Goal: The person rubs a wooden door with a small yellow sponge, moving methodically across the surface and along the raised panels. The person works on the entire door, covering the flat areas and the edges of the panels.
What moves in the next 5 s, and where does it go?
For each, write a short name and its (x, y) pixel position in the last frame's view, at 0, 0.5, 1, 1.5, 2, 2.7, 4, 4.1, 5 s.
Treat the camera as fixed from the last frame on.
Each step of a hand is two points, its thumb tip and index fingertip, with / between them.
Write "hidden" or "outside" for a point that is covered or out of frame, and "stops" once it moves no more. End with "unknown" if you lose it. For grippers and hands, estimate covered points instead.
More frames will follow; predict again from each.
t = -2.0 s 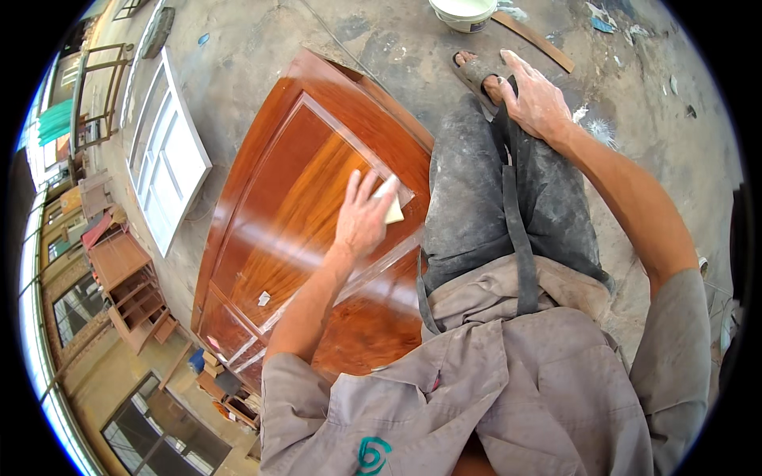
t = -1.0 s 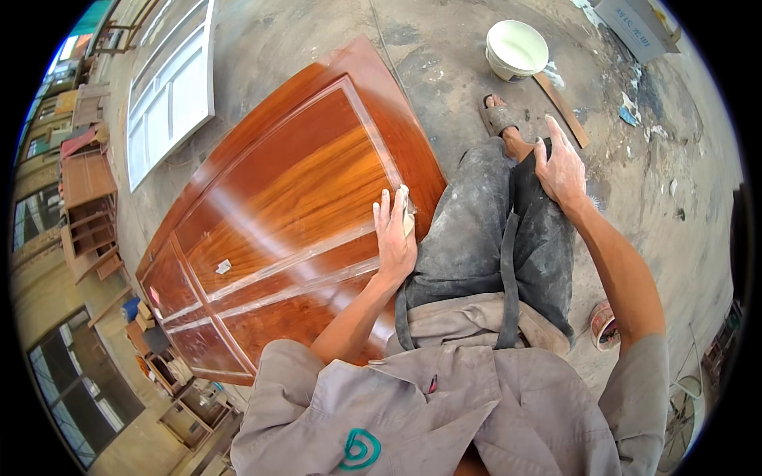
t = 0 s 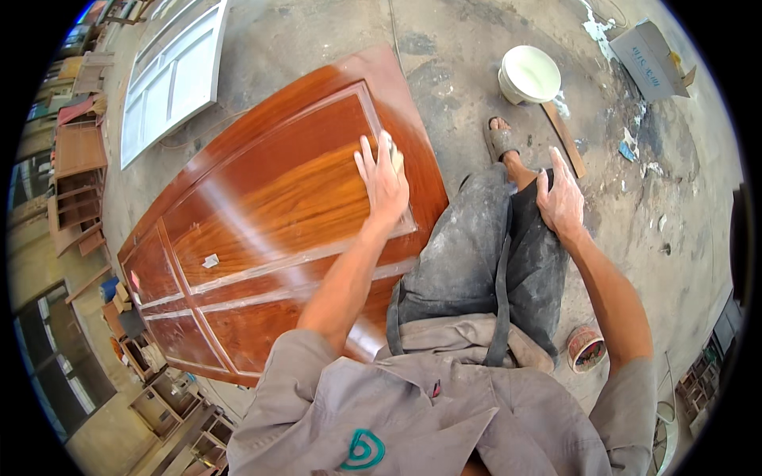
small yellow sponge: (393, 154) (421, 235) (419, 229) (409, 199) (404, 186) (385, 134) (375, 114) (384, 129) (397, 190)
left hand: (402, 169)/(387, 143) (422, 244)/(406, 211) (426, 237)/(402, 207) (419, 212)/(394, 183) (410, 186)/(385, 161) (390, 134)/(365, 111) (389, 126)/(365, 105) (393, 135)/(368, 113) (420, 201)/(398, 173)

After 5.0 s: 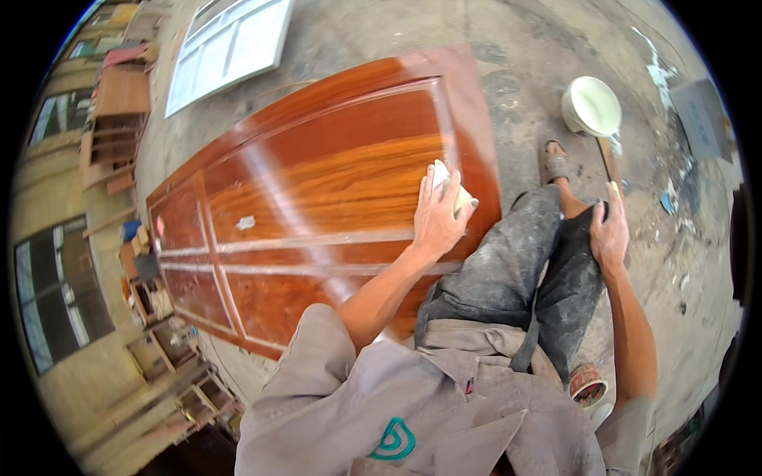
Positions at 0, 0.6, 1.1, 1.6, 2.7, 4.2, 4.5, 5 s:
small yellow sponge: (452, 190) hidden hidden (379, 312) (399, 250) (325, 149) stops
small folded gray sandpaper: (245, 223) (245, 228) (300, 249) (375, 295) (411, 233) (439, 111) (440, 111) (441, 94)
left hand: (473, 206)/(456, 174) (263, 224)/(250, 212) (304, 253)/(305, 247) (370, 305)/(364, 294) (400, 227)/(406, 224) (336, 157)/(318, 141) stops
right hand: (602, 203)/(612, 184) (603, 204)/(611, 187) (475, 161)/(481, 130) (435, 118)/(437, 92) (421, 242)/(419, 229) (453, 116)/(458, 115) (455, 118)/(460, 116) (454, 100)/(462, 103)

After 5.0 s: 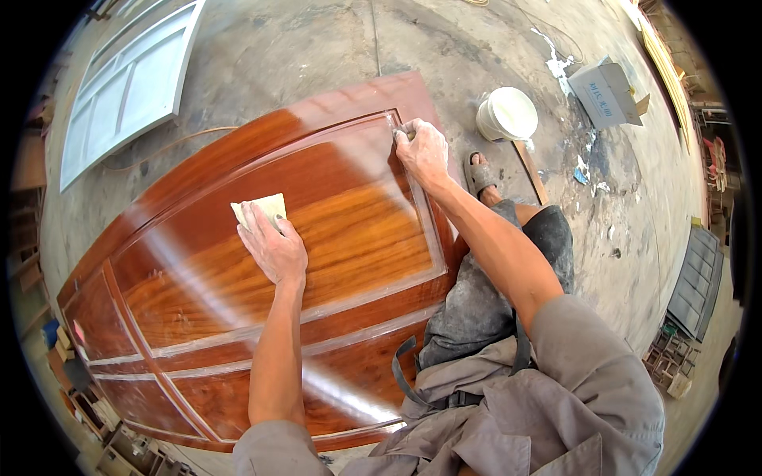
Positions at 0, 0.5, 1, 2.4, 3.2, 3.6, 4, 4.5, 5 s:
small folded gray sandpaper: (402, 133) (404, 140) (405, 133) (216, 182) (363, 120) (364, 121) (365, 122) (373, 121) (380, 121)
left hand: (277, 220)/(251, 203) (276, 221)/(250, 204) (277, 220)/(253, 203) (291, 221)/(261, 202) (281, 227)/(252, 209) (296, 230)/(267, 211) (283, 225)/(254, 206) stops
right hand: (399, 136)/(405, 137) (396, 136)/(403, 137) (399, 138)/(405, 138) (220, 183)/(218, 183) (376, 124)/(373, 119) (195, 202)/(195, 198) (379, 125)/(369, 119) (323, 149)/(316, 144) (391, 120)/(389, 115)

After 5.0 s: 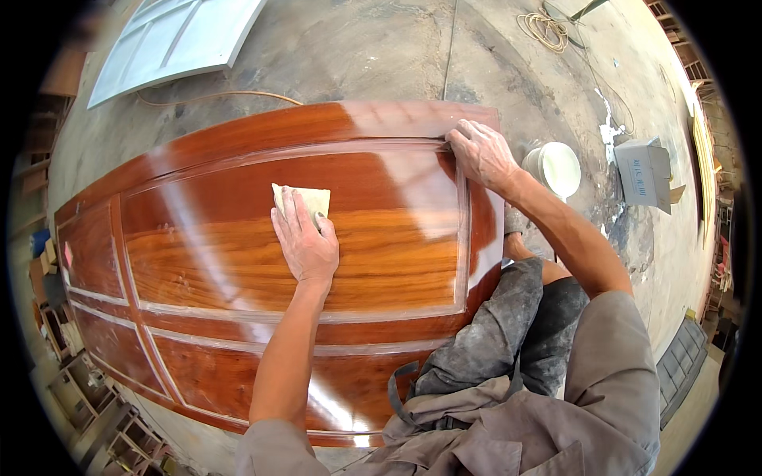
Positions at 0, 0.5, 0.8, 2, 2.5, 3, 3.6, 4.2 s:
small yellow sponge: (305, 203) (297, 208) (300, 212) (456, 179) (447, 169) (406, 175) (361, 176) (412, 177)
small folded gray sandpaper: (448, 145) (422, 129) (489, 178) (484, 176) (487, 177) (485, 176) (488, 178) (493, 178)
left hand: (316, 217)/(294, 190) (310, 219)/(289, 192) (300, 217)/(259, 198) (457, 185)/(453, 152) (447, 178)/(450, 147) (407, 172)/(421, 148) (362, 170)/(382, 144) (401, 177)/(417, 150)
right hand: (459, 148)/(458, 142) (437, 139)/(434, 129) (486, 180)/(488, 179) (482, 178)/(484, 183) (485, 180)/(486, 185) (483, 180)/(484, 185) (489, 179)/(489, 183) (492, 180)/(493, 185)

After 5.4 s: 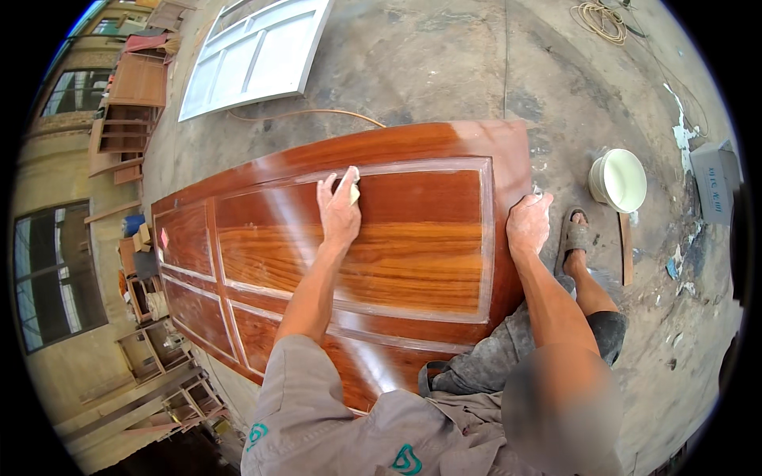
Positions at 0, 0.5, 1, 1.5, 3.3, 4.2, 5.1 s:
small yellow sponge: (352, 190) (342, 195) (327, 197) (446, 186) (480, 192) (484, 234) (450, 332)
left hand: (347, 197)/(351, 171) (340, 194)/(336, 172) (325, 196)/(330, 176) (442, 189)/(457, 167) (484, 196)/(483, 169) (479, 234)/(485, 203) (439, 340)/(471, 318)

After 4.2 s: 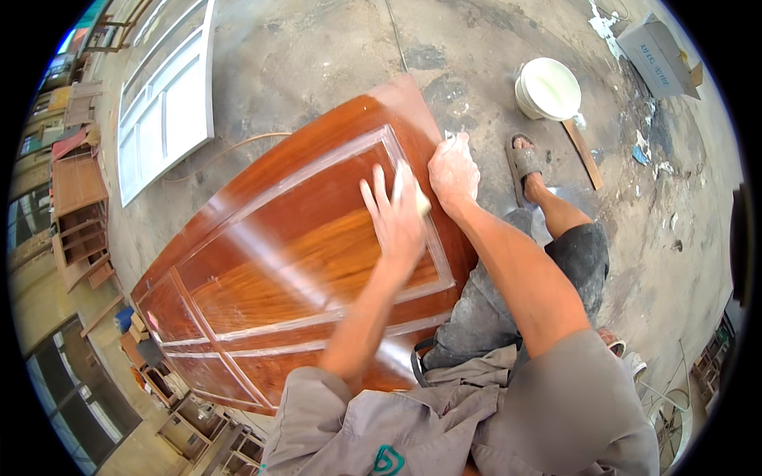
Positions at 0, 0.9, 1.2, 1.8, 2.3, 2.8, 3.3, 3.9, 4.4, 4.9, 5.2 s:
small yellow sponge: (419, 199) (429, 304) (415, 311) (287, 256) (268, 281) (284, 272) (287, 274) (273, 304) (266, 296) stops
small folded gray sandpaper: (450, 137) (447, 129) (444, 130) (454, 129) (323, 82) (304, 112) (312, 120) (280, 165) (255, 205) (252, 215) (261, 210)
left hand: (414, 200)/(407, 168) (423, 315)/(443, 284) (400, 313)/(426, 293) (304, 254)/(277, 248) (276, 273)/(259, 273) (298, 268)/(267, 268) (301, 267)/(270, 271) (270, 291)/(269, 312) (264, 284)/(261, 303) (271, 283)/(265, 303) (271, 282)/(264, 302)
right hand: (446, 137)/(455, 141) (446, 134)/(452, 139) (446, 134)/(454, 138) (450, 135)/(458, 133) (320, 85)/(322, 78) (297, 120)/(308, 110) (303, 123)/(312, 114) (309, 125)/(320, 120) (254, 207)/(250, 206) (252, 217)/(249, 212) (260, 213)/(255, 208)

